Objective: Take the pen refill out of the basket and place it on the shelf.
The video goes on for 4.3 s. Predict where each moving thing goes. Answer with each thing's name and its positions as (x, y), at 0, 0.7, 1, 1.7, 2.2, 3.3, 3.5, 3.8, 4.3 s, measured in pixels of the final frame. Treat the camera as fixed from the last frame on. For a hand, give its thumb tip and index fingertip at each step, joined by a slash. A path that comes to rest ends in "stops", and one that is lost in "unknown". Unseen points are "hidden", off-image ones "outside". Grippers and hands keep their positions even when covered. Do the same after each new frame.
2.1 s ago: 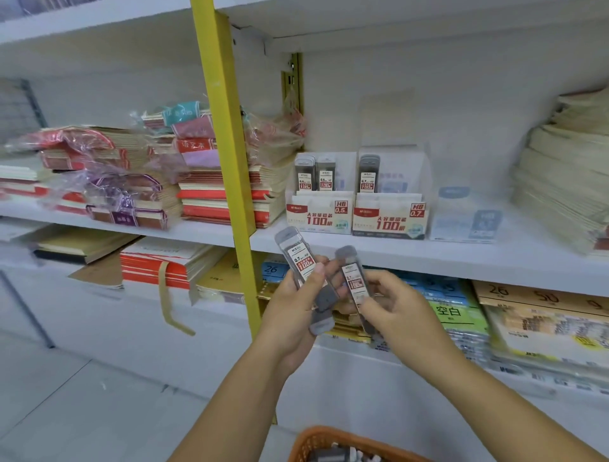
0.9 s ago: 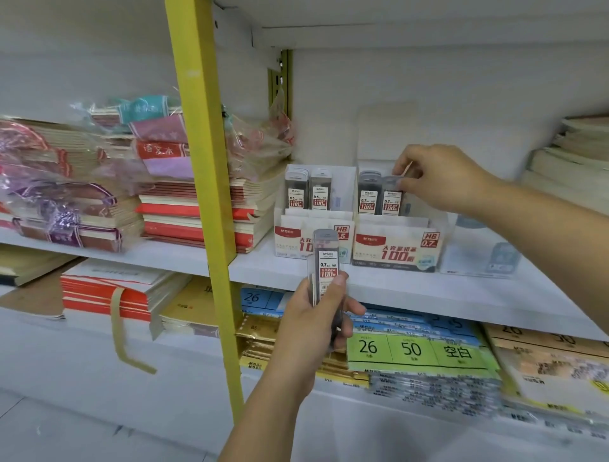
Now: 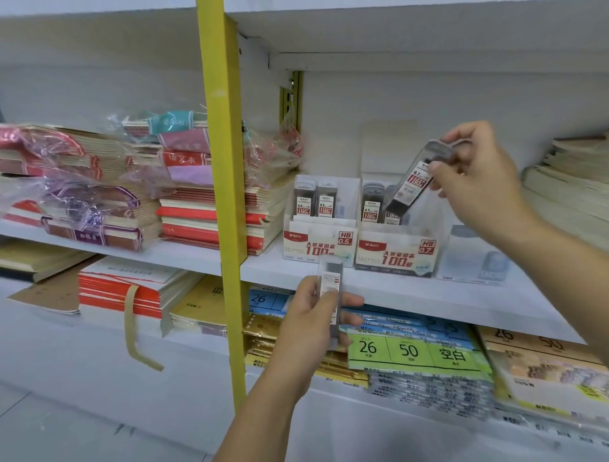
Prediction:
pencil lead refill case: (416, 181) (398, 206) (398, 206) (398, 206) (398, 206) hidden hidden hidden hidden
pencil lead refill case: (329, 291) (335, 287) (354, 285) (372, 272) (404, 185) hidden hidden hidden hidden
left hand: (334, 287)/(344, 278) (340, 292)/(346, 277) (359, 293)/(362, 283) (348, 266)/(353, 242) (369, 254)/(371, 221) outside outside outside outside
right hand: (431, 163)/(447, 146) (407, 178)/(399, 166) (364, 260)/(350, 235) (371, 282)/(363, 250) (410, 178)/(414, 156) outside outside outside outside

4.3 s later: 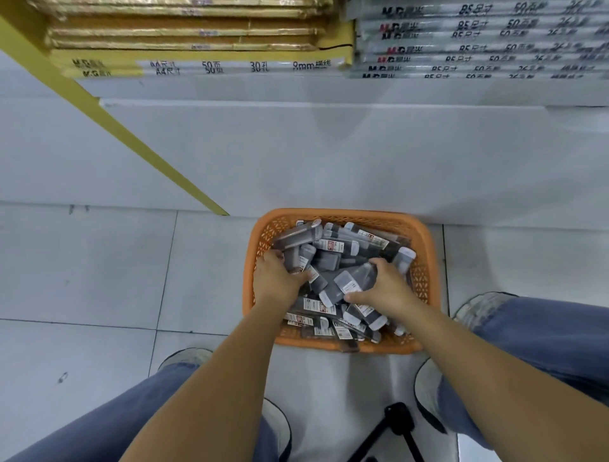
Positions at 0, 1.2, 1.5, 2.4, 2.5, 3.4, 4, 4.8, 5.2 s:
pencil lead refill case: (354, 289) (380, 280) (373, 274) hidden hidden hidden hidden hidden hidden
left hand: (309, 272)/(279, 254) (277, 281)/(291, 269) (305, 253)/(311, 239) unknown
right hand: (342, 297)/(367, 260) (360, 268)/(366, 242) (337, 269)/(331, 221) unknown

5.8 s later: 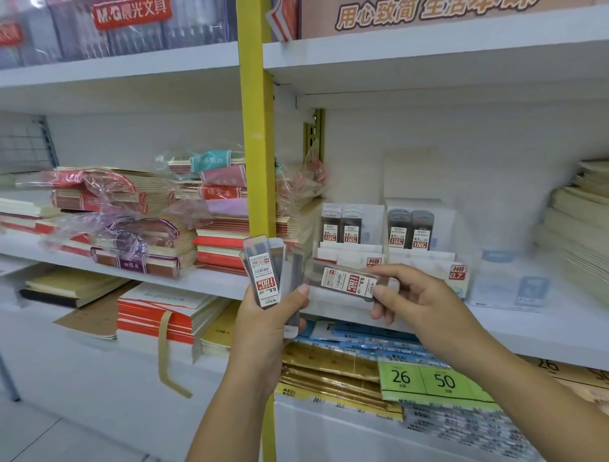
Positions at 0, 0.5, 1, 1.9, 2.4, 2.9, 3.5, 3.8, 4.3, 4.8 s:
pencil lead refill case: (350, 283) (375, 221) (352, 219) (350, 225) stops
pencil lead refill case: (293, 286) (299, 268) (305, 261) (347, 282) (351, 315) (364, 211) (365, 218) (370, 216) (370, 216) hidden
pencil lead refill case: (264, 276) (271, 266) (278, 258) (304, 282) (283, 287) (283, 260) (296, 253) (305, 250) (336, 244) (354, 215)
pencil lead refill case: hidden hidden hidden hidden (308, 282) (309, 261) (318, 264) (323, 262) (304, 261) (304, 256)
left hand: (307, 290)/(290, 270) (314, 279)/(296, 265) (323, 279)/(306, 266) (344, 292)/(340, 287) (333, 307)/(316, 284) (331, 279)/(318, 268) (316, 277)/(324, 269) (325, 274)/(324, 266) (321, 276)/(316, 259) (307, 259)/(310, 254)
right hand: (372, 288)/(358, 270) (393, 205)/(403, 187) (347, 202)/(348, 195) (356, 273)/(358, 258) (355, 316)/(350, 298) (368, 232)/(377, 213) (368, 205)/(366, 197) (375, 196)/(371, 192) (349, 250)/(350, 238) (358, 226)/(349, 183)

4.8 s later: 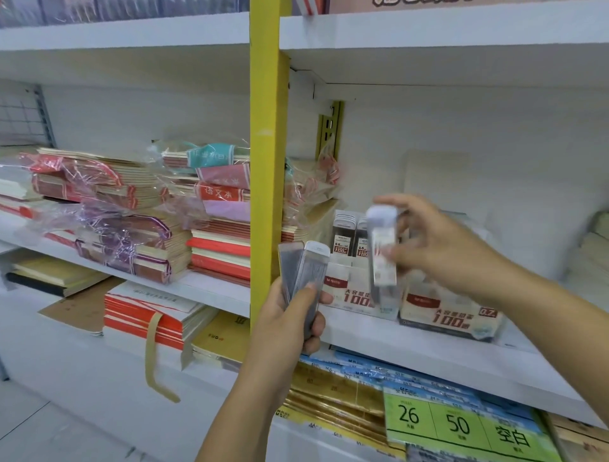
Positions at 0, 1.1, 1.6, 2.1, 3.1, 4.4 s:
pencil lead refill case: (311, 277) (347, 292) (361, 293) (395, 227) (391, 243) (391, 243)
pencil lead refill case: (289, 271) (322, 283) (310, 291) (313, 285) (350, 301) (446, 253)
left hand: (314, 280)/(319, 274) (346, 301)/(346, 281) (345, 319)/(338, 294) (318, 293)/(327, 286) (337, 312)/(332, 280) (413, 318)/(409, 272)
right hand: (377, 248)/(372, 197) (352, 270)/(346, 253) (385, 279)/(384, 259) (401, 210)/(388, 191) (378, 294)/(361, 271) (452, 234)/(455, 228)

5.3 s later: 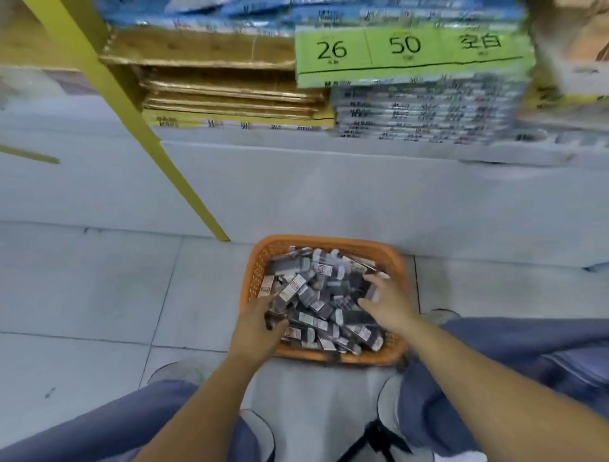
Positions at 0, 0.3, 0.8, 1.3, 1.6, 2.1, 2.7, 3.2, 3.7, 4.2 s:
pencil lead refill case: hidden hidden hidden hidden (359, 275) (357, 217) (396, 40) outside outside hidden
pencil lead refill case: hidden hidden (333, 276) (334, 282) (335, 281) (315, 218) (242, 5) outside outside outside
bunch of lead refill cases: (293, 289) (293, 289) (293, 279) (293, 278) (281, 279) (299, 251) (286, 96) (289, 79) outside outside
left hand: (286, 323)/(277, 303) (302, 296)/(284, 277) (302, 282)/(280, 277) (301, 288)/(289, 281) (294, 291)/(287, 283) (337, 235)/(334, 234) (301, 22)/(290, 28) (311, 1)/outside outside unknown
right hand: (358, 301)/(362, 279) (331, 275)/(348, 252) (334, 284)/(341, 266) (338, 294)/(344, 280) (339, 291)/(349, 271) (323, 245)/(329, 211) (393, 32)/outside outside outside unknown

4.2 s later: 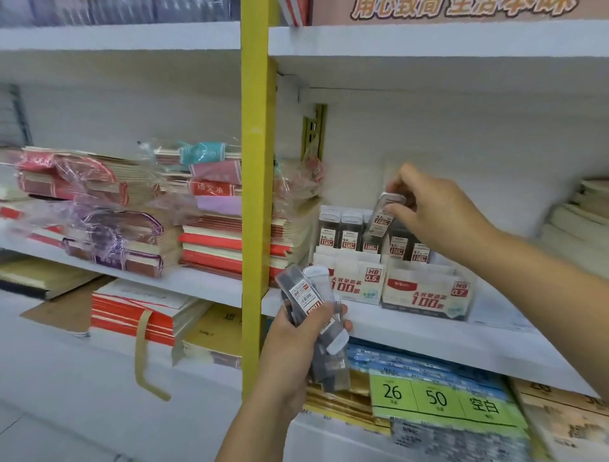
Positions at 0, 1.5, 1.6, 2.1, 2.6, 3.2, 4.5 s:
pencil lead refill case: (383, 219) (374, 240) stops
pencil lead refill case: (311, 307) (411, 386) (419, 385) (401, 319) (327, 227) stops
bunch of lead refill cases: (324, 338) (338, 381) (343, 382) (311, 355) (282, 321) (294, 339) (324, 376)
left hand: (337, 309)/(330, 291) (377, 367)/(355, 334) (382, 365)/(364, 338) (340, 338)/(327, 320) (302, 300)/(290, 286) (310, 316)/(313, 305) (346, 358)/(335, 342)
right hand: (382, 207)/(388, 197) (390, 356)/(382, 337) (396, 356)/(389, 336) (416, 319)/(417, 298) (325, 215)/(325, 202) (318, 328)/(314, 299) (373, 363)/(367, 327)

